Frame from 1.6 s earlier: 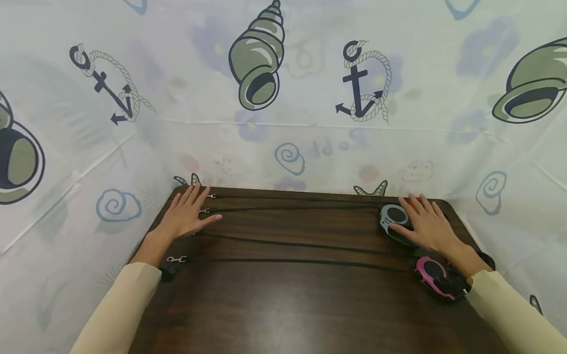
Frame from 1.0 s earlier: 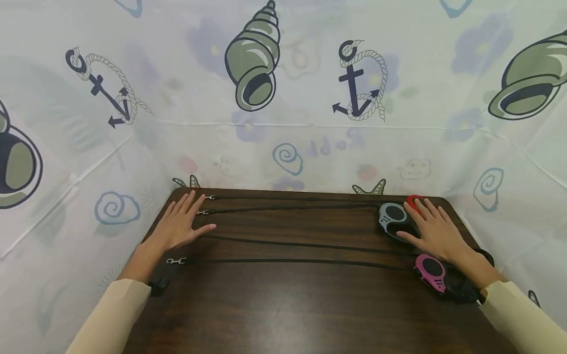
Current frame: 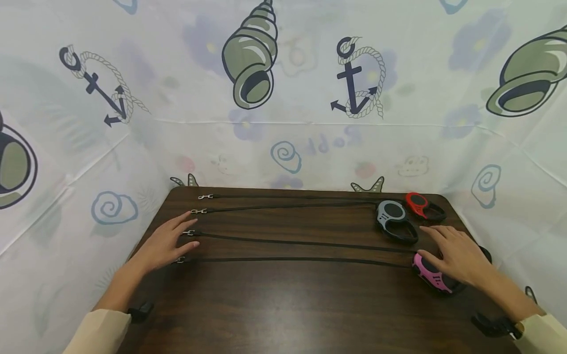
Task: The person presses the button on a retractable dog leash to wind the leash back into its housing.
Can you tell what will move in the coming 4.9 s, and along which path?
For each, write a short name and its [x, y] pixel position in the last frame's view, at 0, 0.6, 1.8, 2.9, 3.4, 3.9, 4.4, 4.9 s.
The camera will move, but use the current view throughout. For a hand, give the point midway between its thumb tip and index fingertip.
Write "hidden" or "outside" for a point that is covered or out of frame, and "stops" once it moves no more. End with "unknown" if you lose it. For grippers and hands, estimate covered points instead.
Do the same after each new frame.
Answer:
pink retractable dog leash: [433, 273] [433, 273] [433, 273] [435, 270] [435, 268] [437, 263] [432, 255] [434, 244]
left hand: [191, 233] [185, 249] [183, 260] [180, 258] [180, 253] [179, 246] [175, 235] [173, 230]
right hand: [411, 240] [423, 259] [425, 280] [425, 276] [424, 270] [425, 263] [426, 248] [433, 234]

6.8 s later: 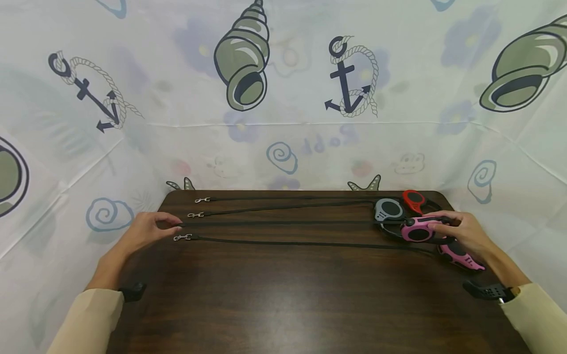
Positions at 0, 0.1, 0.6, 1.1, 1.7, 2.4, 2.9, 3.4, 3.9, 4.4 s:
pink retractable dog leash: [424, 229] [423, 229] [420, 228] [414, 227] [405, 229] [393, 233] [386, 233] [378, 234] [369, 235] [360, 237]
left hand: [174, 227] [174, 227] [178, 225] [185, 223] [193, 223] [204, 225] [217, 226] [227, 225] [237, 227] [249, 230]
right hand: [419, 222] [417, 223] [414, 222] [408, 220] [398, 222] [386, 225] [380, 226] [374, 227] [364, 229] [355, 231]

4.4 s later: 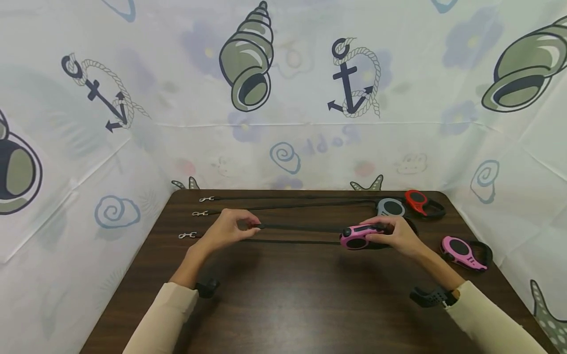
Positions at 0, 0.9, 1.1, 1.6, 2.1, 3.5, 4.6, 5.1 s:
pink retractable dog leash: [362, 236] [349, 238] [346, 239] [340, 240] [338, 240] [354, 256] [356, 264] [357, 265]
left hand: [253, 228] [273, 231] [278, 232] [292, 237] [305, 239] [322, 253] [321, 257] [310, 252]
right hand: [357, 230] [343, 232] [340, 233] [334, 235] [332, 235] [349, 243] [353, 251] [359, 247]

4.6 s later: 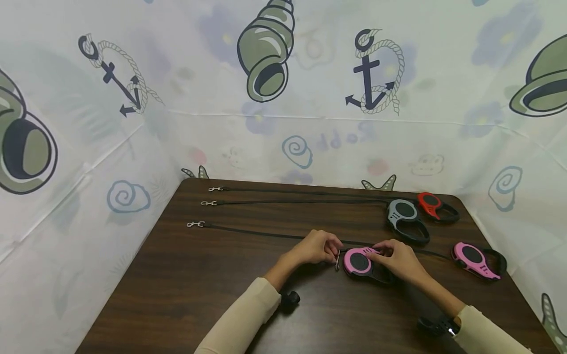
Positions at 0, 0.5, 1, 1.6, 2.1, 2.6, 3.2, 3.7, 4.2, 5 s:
left hand: [330, 254] [319, 250] [294, 237] [258, 224] [228, 221] [210, 220] [198, 222] [195, 226] [200, 225] [199, 225]
right hand: [363, 251] [370, 248] [386, 245] [410, 248] [433, 250] [456, 256] [472, 264] stops

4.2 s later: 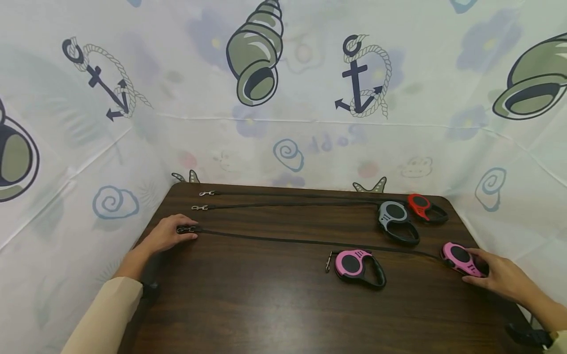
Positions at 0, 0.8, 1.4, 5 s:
left hand: [191, 230] [190, 230] [185, 227] [170, 220]
right hand: [455, 266] [457, 264] [459, 260] [462, 239]

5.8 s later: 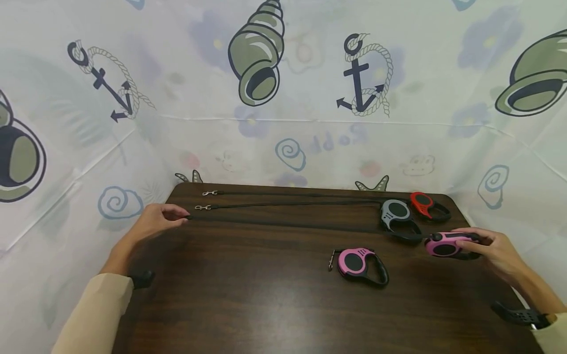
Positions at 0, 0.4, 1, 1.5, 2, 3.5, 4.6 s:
pink retractable dog leash: [451, 245] [441, 243] [430, 242] [421, 239] [413, 238] [388, 236] [372, 232]
left hand: [182, 219] [189, 218] [196, 218] [205, 216] [214, 216] [242, 219] [261, 219]
right hand: [446, 238] [434, 237] [424, 234] [416, 232] [409, 231] [386, 229] [368, 226]

